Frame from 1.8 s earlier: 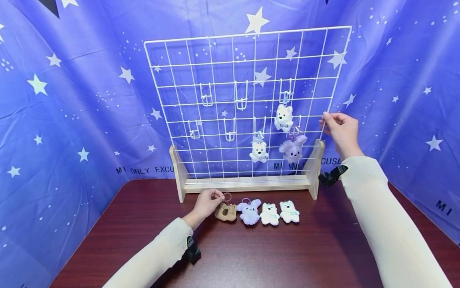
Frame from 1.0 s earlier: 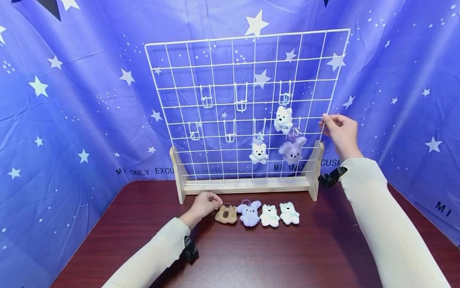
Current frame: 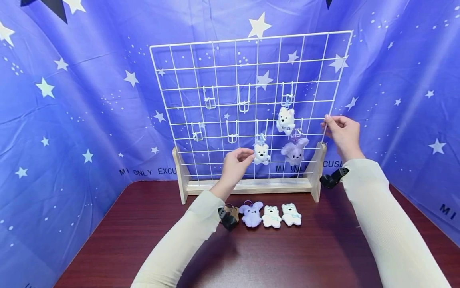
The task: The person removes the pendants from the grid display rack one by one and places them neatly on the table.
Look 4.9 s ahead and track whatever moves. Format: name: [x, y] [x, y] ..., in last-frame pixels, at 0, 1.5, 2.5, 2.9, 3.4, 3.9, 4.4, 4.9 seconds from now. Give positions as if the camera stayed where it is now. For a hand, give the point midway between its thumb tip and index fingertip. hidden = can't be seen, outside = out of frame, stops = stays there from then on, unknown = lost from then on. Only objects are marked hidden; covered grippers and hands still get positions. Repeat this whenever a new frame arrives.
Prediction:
white bear plush pendant: [262, 154] [265, 154] [264, 156] [265, 159] [263, 166] [238, 186] [216, 205] [210, 218]
left hand: [258, 154] [266, 139] [265, 140] [266, 143] [263, 150] [237, 172] [215, 193] [208, 205]

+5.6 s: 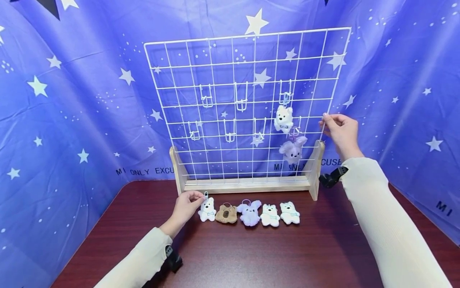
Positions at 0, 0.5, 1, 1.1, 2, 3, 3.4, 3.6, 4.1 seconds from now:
left hand: [207, 200] [209, 200] [215, 193] [218, 189] [260, 141] [286, 99] [290, 98] stops

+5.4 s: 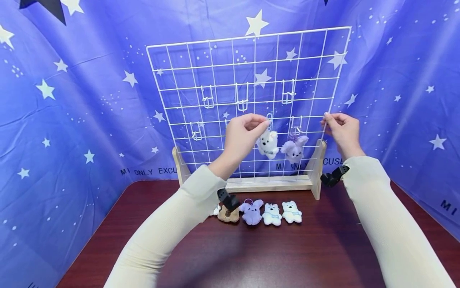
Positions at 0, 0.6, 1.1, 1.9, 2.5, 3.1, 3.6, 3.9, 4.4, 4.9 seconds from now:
white bear plush pendant: [268, 144] [233, 176] [213, 194] [204, 224] [207, 232] [205, 231] stops
left hand: [272, 122] [235, 159] [215, 179] [205, 211] [207, 223] [208, 220] [210, 217] [210, 216] [227, 198] [260, 173]

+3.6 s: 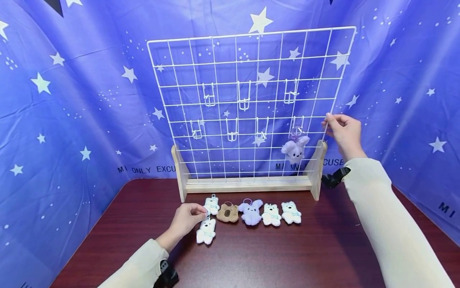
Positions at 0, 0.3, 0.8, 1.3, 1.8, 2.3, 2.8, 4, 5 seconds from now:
purple bunny plush pendant: [295, 150] [295, 150] [295, 150] [295, 150] [295, 150] [295, 150] [295, 150] [298, 149] [303, 157]
left hand: [209, 216] [209, 215] [227, 198] [261, 173] [289, 154] [300, 139] [298, 132] [299, 131] [304, 134]

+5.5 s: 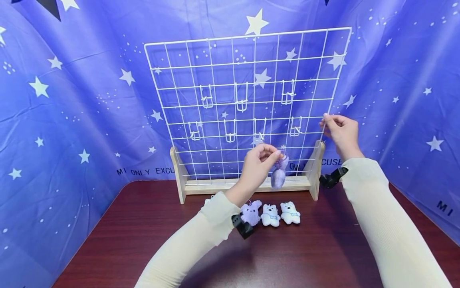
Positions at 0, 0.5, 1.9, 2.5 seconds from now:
purple bunny plush pendant: [280, 173] [252, 203] [238, 241] [236, 238]
left hand: [283, 153] [254, 183] [237, 216] [237, 214]

